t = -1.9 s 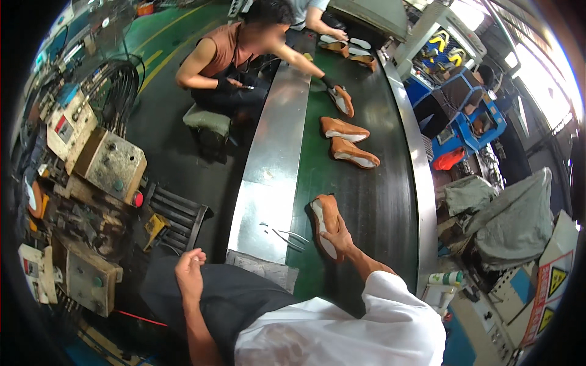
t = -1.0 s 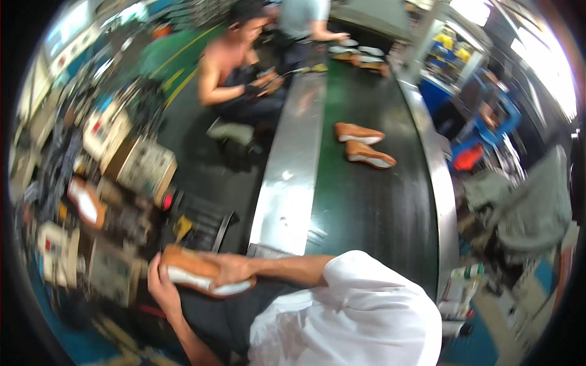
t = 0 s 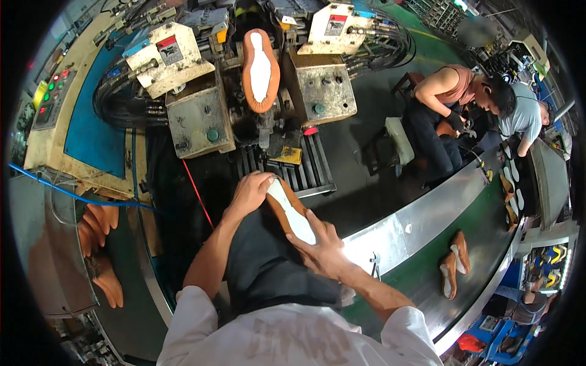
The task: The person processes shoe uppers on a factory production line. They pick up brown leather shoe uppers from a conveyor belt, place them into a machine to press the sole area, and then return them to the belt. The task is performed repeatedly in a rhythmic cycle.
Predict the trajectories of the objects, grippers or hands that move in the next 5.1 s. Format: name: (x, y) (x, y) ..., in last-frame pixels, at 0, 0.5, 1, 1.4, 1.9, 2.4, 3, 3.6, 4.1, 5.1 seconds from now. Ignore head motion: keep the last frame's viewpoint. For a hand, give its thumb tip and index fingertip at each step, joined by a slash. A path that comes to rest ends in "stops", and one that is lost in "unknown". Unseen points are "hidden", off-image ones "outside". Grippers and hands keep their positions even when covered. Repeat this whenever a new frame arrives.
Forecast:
brown leather shoe with white insole: (260, 71) (263, 70) (203, 171) (220, 202) (230, 184) (232, 165) (135, 256) (111, 273) (106, 280) (106, 280)
brown leather shoe with white insole: (291, 214) (321, 117) (263, 57) (256, 62) (249, 39) (246, 21) hidden hidden hidden (263, 85)
left hand: (271, 176)/(272, 175) (257, 57)/(260, 58) (196, 185)/(201, 165) (214, 209)/(212, 195) (224, 198)/(223, 184) (226, 182)/(226, 171) (145, 257)/(129, 256) (126, 293)/(112, 273) (119, 284)/(113, 269) (250, 194)/(259, 190)
right hand: (307, 255)/(291, 235) (328, 167)/(319, 128) (266, 94)/(259, 65) (254, 96)/(250, 69) (244, 59)/(244, 38) (242, 39)/(241, 19) (304, 111)/(293, 100) (353, 173)/(349, 168) (393, 227)/(391, 222) (434, 302)/(448, 290)

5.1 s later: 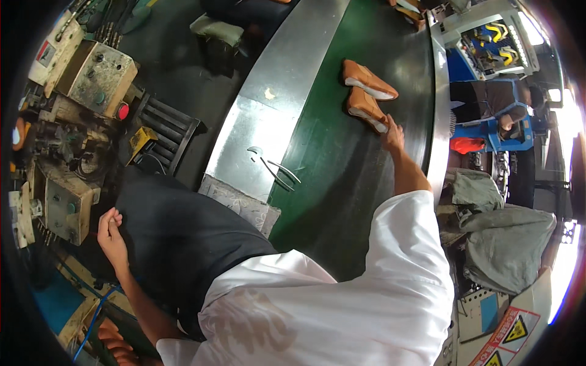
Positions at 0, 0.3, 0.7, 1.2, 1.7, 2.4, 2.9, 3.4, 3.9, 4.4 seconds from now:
brown leather shoe with white insole: (367, 110) (362, 110) (347, 136) (78, 246) (76, 271) (91, 253) (101, 235) (113, 256) (96, 286) (86, 273)
left hand: (110, 219)/(113, 209) (112, 226)/(117, 219) (138, 190)/(144, 181) (119, 190)/(115, 168) (112, 210)/(112, 204) (117, 201)/(113, 190) (105, 269)/(84, 248) (99, 254)/(99, 236) (109, 236)/(110, 225) (99, 246)/(99, 241)
right hand: (384, 135)/(389, 114) (365, 126)/(373, 106) (347, 132)/(352, 129) (146, 199)/(145, 180) (135, 217)/(144, 203) (158, 232)/(156, 199) (150, 226)/(124, 185) (158, 231)/(126, 205) (153, 264)/(116, 264) (152, 258)/(124, 260)

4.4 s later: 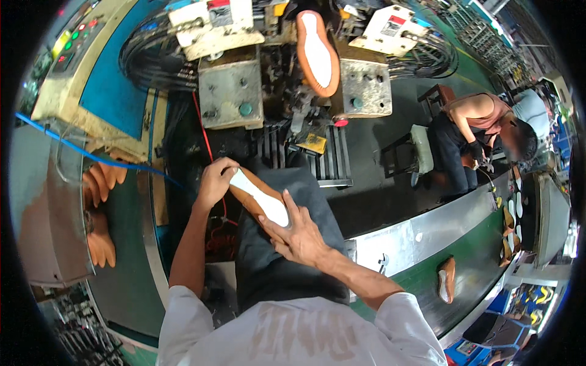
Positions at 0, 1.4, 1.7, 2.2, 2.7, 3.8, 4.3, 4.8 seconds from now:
brown leather shoe with white insole: (317, 53) (250, 201) (252, 185) (264, 161) (180, 190) (99, 230) stops
brown leather shoe with white insole: (261, 201) (314, 46) (307, 29) (306, 9) hidden hidden hidden (308, 18)
left hand: (235, 165)/(237, 162) (232, 195)/(256, 193) (233, 186)/(256, 182) (246, 168)/(266, 168) (173, 191)/(179, 186) (113, 250)/(103, 235) (128, 250)/(114, 234) (138, 226)/(135, 222)
right hand: (279, 242)/(263, 217) (295, 86)/(304, 54) (293, 61)/(300, 33) (295, 21)/(301, 1) (336, 27)/(333, 13) (388, 181)/(386, 174) (391, 230)/(392, 224) (312, 171)/(316, 161)

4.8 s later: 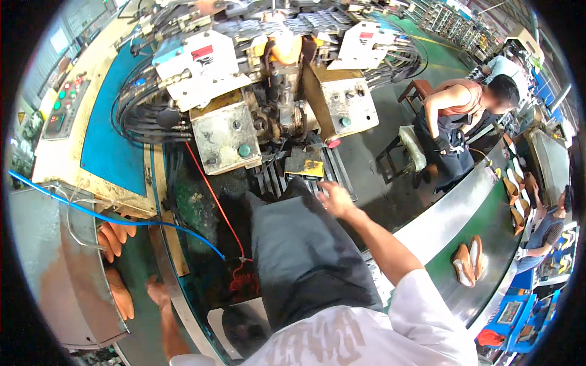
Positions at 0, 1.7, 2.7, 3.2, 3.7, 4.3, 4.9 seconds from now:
brown leather shoe with white insole: (286, 48) (286, 48) (236, 175) (134, 286) (120, 284) (124, 292) (124, 292)
left hand: (159, 280)/(155, 276) (247, 82)/(244, 82) (242, 201)/(224, 177) (156, 305)/(139, 286) (135, 297)/(120, 294) (144, 266)/(136, 263) (320, 214)/(326, 207)
right hand: (319, 196)/(321, 185) (296, 213)/(301, 196) (308, 208)/(312, 193) (311, 207)/(312, 191) (320, 203)/(320, 187) (311, 218)/(314, 205) (441, 294)/(454, 283)

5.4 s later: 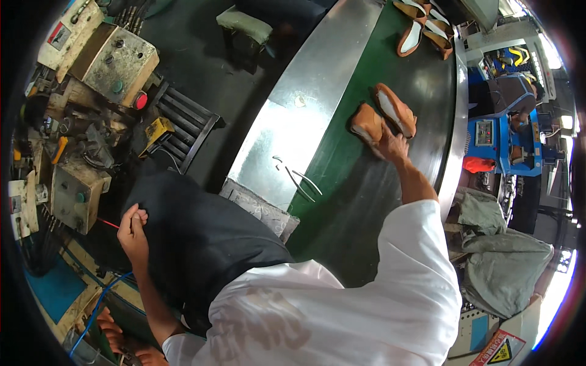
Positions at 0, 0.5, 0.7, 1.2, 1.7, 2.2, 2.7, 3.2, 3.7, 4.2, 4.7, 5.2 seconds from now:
brown leather shoe with white insole: (372, 130) (322, 151) (210, 180) (152, 225) (147, 215) (30, 145) (37, 136) (30, 127) hidden hidden hidden hidden
left hand: (136, 213)/(138, 204) (186, 164)/(190, 147) (166, 154)/(161, 131) (123, 207)/(124, 201) (121, 195)/(125, 186) (144, 153)/(137, 148) (136, 185)/(130, 178) (137, 190)/(134, 183) (138, 189)/(134, 183) (136, 187)/(134, 182) (132, 190)/(133, 186) (114, 206)/(117, 201)
right hand: (373, 147)/(383, 119) (316, 160)/(334, 138) (226, 198)/(242, 145) (208, 235)/(171, 238) (195, 232)/(161, 232) (58, 154)/(35, 148) (63, 151)/(43, 146) (49, 143)/(37, 133) unknown

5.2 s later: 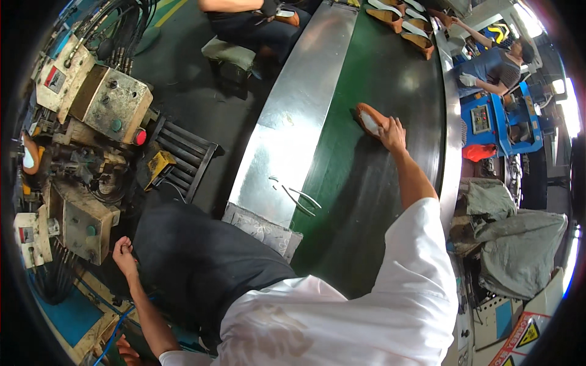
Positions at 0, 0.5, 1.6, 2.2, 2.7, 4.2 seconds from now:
brown leather shoe with white insole: (30, 154) (30, 154) (30, 154) (30, 154) (30, 154) (44, 200)
brown leather shoe with white insole: (375, 124) (378, 146) (133, 274) (153, 283) (145, 281) (38, 166)
left hand: (122, 241)/(125, 237) (145, 236)/(148, 232) (127, 288)/(110, 268) (123, 284)/(129, 266) (123, 275)/(125, 264) (46, 195)/(51, 181)
right hand: (381, 131)/(390, 119) (359, 148)/(364, 142) (187, 270)/(160, 230) (193, 262)/(162, 234) (192, 258)/(158, 231) (71, 180)/(49, 166)

